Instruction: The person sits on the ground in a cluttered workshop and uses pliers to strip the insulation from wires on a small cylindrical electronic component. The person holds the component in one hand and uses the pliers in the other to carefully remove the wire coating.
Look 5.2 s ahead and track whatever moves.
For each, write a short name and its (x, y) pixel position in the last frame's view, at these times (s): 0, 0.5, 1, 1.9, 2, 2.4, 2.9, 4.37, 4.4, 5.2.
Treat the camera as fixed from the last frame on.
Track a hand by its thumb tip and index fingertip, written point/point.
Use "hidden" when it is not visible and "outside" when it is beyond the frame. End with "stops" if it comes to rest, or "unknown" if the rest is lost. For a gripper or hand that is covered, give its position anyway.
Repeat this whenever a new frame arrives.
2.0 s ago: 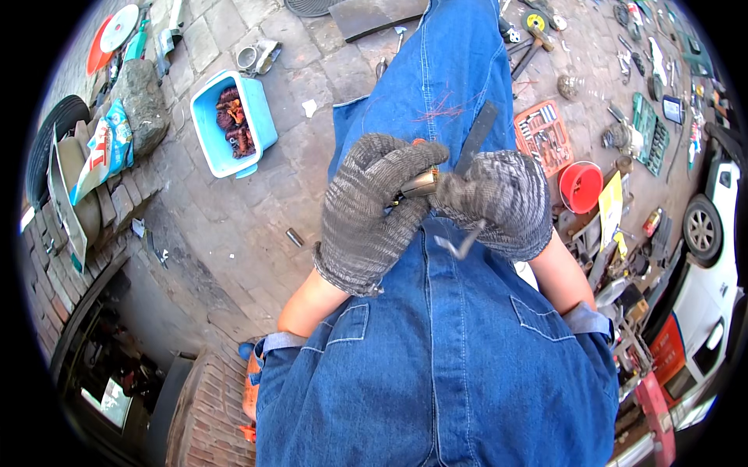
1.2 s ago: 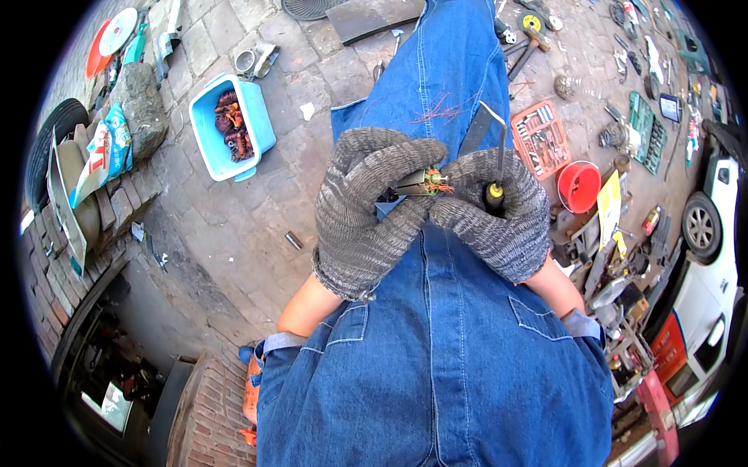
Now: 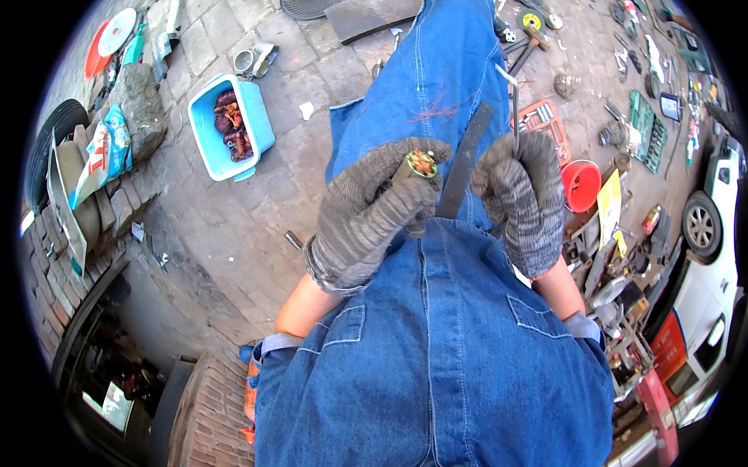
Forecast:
small cylindrical motor armature: (417, 169) (399, 168) (395, 154) (395, 160) (394, 161) (392, 163) (393, 178) (399, 196) (400, 196) (404, 203)
bent screwdriver with black and yellow handle: (515, 131) (463, 207) (459, 195) (452, 191) (448, 189) (451, 184) (441, 202) (446, 218) stops
left hand: (433, 192)/(437, 159) (386, 178)/(424, 155) (405, 165)/(411, 142) (405, 177)/(393, 151) (405, 178)/(391, 152) (401, 172)/(385, 144) (401, 186)/(386, 163) (407, 209)/(401, 182) (406, 208)/(401, 181) (413, 223)/(412, 200)
right hand: (494, 172)/(488, 152) (463, 240)/(456, 211) (474, 222)/(463, 183) (445, 212)/(431, 211) (447, 209)/(429, 214) (451, 211)/(434, 198) (437, 253)/(419, 222) (438, 253)/(423, 237) (438, 254)/(422, 235) (436, 252)/(431, 260)

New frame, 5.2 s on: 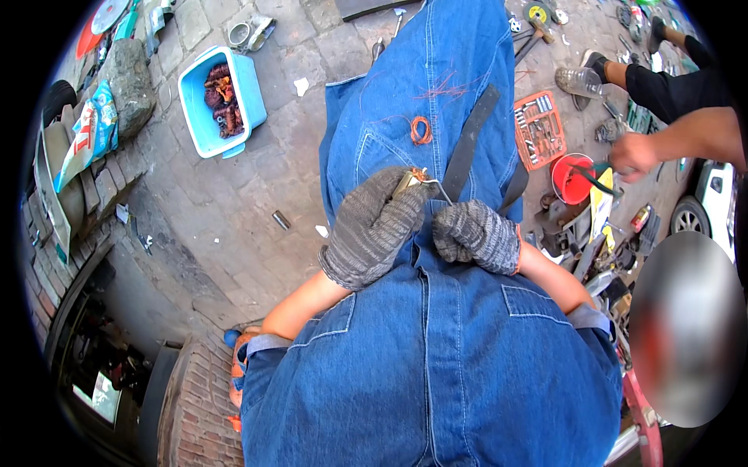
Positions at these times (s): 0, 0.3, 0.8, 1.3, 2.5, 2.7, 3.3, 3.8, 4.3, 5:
small cylindrical motor armature: (409, 182) (411, 180) (424, 193) (405, 161) (395, 174) (383, 168) (387, 152) (391, 154) (393, 164) (398, 170)
bent screwdriver with black and yellow handle: (451, 204) (458, 202) (451, 199) (463, 181) (446, 204) (404, 177) (433, 194) (439, 201) (434, 204) (488, 141)
left hand: (418, 203)/(417, 179) (423, 191)/(417, 163) (436, 213)/(430, 184) (409, 177)/(402, 144) (425, 190)/(403, 151) (422, 176)/(397, 140) (427, 170)/(401, 131) (438, 177)/(407, 121) (432, 181)/(415, 138) (442, 194)/(417, 127)
right hand: (440, 234)/(432, 243) (444, 222)/(438, 243) (437, 225)/(429, 238) (462, 205)/(441, 225) (444, 234)/(431, 229) (429, 217)/(421, 196) (446, 208)/(422, 209) (443, 227)/(431, 206) (444, 219)/(421, 232) (456, 193)/(455, 154)

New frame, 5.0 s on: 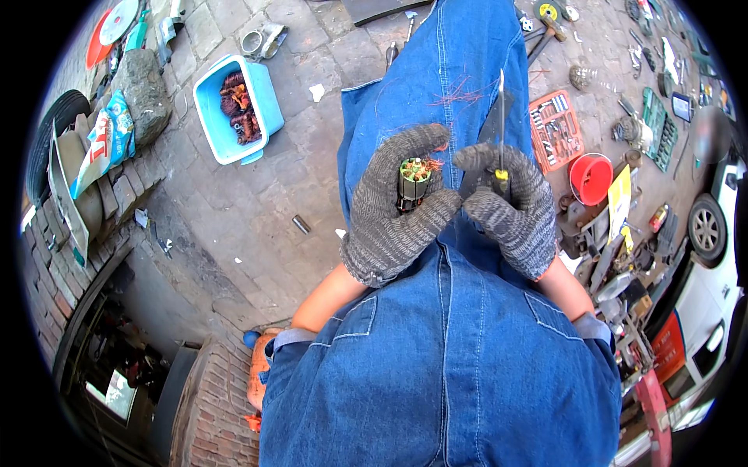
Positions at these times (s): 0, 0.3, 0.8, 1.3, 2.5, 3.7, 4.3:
small cylindrical motor armature: (414, 180) (417, 187) (441, 194) (432, 185) (480, 171) (422, 158) (263, 112)
bent screwdriver with black and yellow handle: (501, 149) (467, 136) (537, 150) (485, 145) (497, 132) (465, 91) (349, 40)
left hand: (457, 202)/(432, 136) (452, 200)/(421, 125) (456, 221)/(464, 145) (454, 201)/(429, 123) (488, 186)/(479, 115) (431, 176)/(398, 115) (272, 114)/(255, 87)
right hand: (471, 201)/(469, 162) (438, 197)/(437, 149) (500, 158)/(492, 144) (458, 188)/(457, 165) (492, 154)/(467, 159) (434, 121)/(430, 132) (346, 97)/(343, 53)

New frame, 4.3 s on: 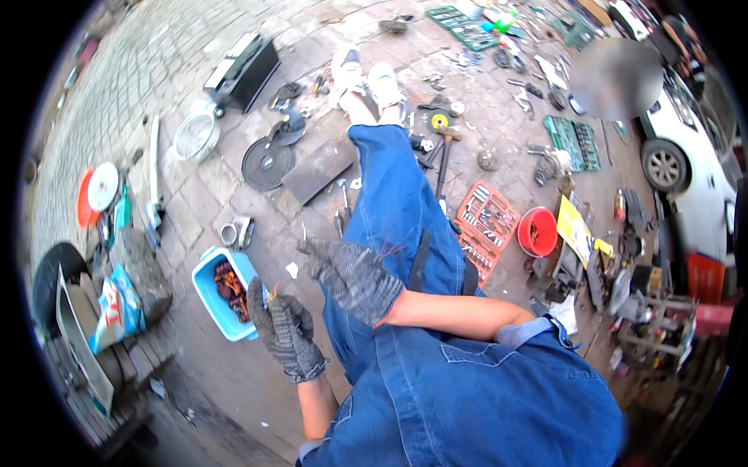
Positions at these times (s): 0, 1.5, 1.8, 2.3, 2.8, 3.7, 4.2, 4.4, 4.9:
small cylindrical motor armature: (268, 298) hidden hidden (377, 307) (374, 309) (373, 292) (348, 297) (339, 299) (317, 302)
bent screwdriver with black and yellow handle: (306, 242) (359, 287) (365, 288) (426, 244) (423, 258) (415, 259) (459, 250) (470, 247) (425, 228)
left hand: (275, 299)/(256, 281) (362, 294)/(359, 272) (378, 289)/(368, 261) (385, 320)/(363, 261) (382, 320)/(356, 267) (368, 289)/(365, 263) (331, 276)/(355, 271) (328, 283)/(352, 276) (305, 303)/(326, 293)
right hand: (317, 279)/(305, 251) (384, 302)/(382, 295) (389, 296)/(390, 284) (415, 278)/(403, 285) (397, 308)/(384, 290) (412, 287)/(405, 261) (462, 271)/(461, 257) (470, 262)/(470, 247) (417, 249)/(428, 221)

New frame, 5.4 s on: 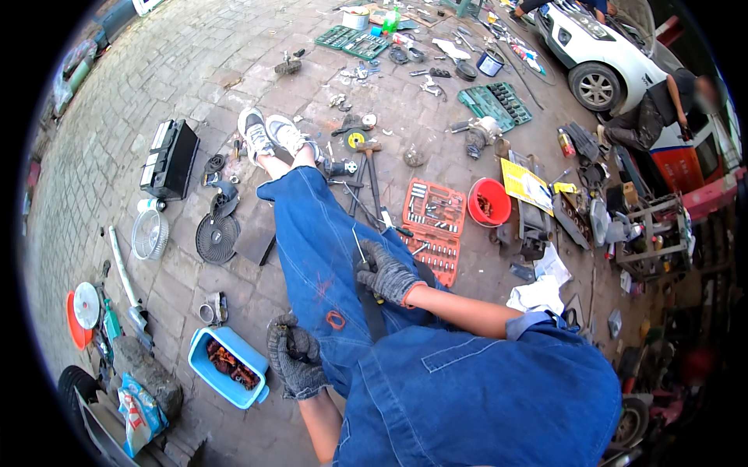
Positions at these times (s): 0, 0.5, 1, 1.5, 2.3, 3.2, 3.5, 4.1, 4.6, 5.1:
small cylindrical motor armature: hidden hidden hidden hidden (347, 285) (376, 288) (370, 273) (350, 288) (322, 281) (295, 268)
left hand: (276, 330)/(290, 318) (286, 327)/(298, 317) (321, 301)/(330, 297) (341, 298)/(349, 290) (349, 283)/(359, 283) (357, 270)/(374, 276) (359, 281)/(365, 269) (364, 293)/(349, 277) (329, 282)/(326, 276) (298, 269)/(301, 264)
right hand: (361, 276)/(365, 244) (365, 284)/(362, 254) (366, 278)/(365, 258) (358, 293)/(379, 320) (367, 320)/(353, 295) (394, 282)/(379, 291) (387, 260)/(378, 277) (365, 274)/(358, 284) (404, 221)/(397, 228) (377, 275)/(385, 271)

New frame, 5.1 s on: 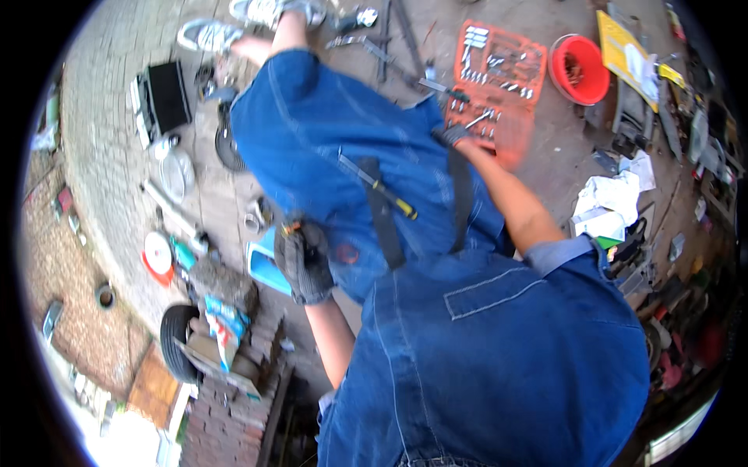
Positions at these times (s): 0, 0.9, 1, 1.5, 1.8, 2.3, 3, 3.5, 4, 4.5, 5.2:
small cylindrical motor armature: (291, 229) (286, 237) (280, 241) (272, 254) (265, 253) (269, 258) hidden hidden hidden hidden hidden
left hand: (292, 236)/(300, 213) (285, 247)/(295, 230) (282, 249)/(291, 229) (271, 260)/(279, 241) (266, 259)/(273, 240) (271, 263)/(276, 245) (269, 272)/(274, 263) (330, 322)/(333, 317) (396, 249)/(401, 255) (357, 203)/(361, 207) (265, 155)/(277, 166)
right hand: (432, 135)/(443, 127) (370, 130)/(366, 133) (348, 140)/(346, 143) (423, 108)/(420, 111) (480, 154)/(479, 159) (502, 149)/(501, 152) (475, 101)/(478, 103) (450, 105)/(458, 105) (471, 104)/(479, 103) (494, 123)/(499, 123) (521, 159)/(523, 159)

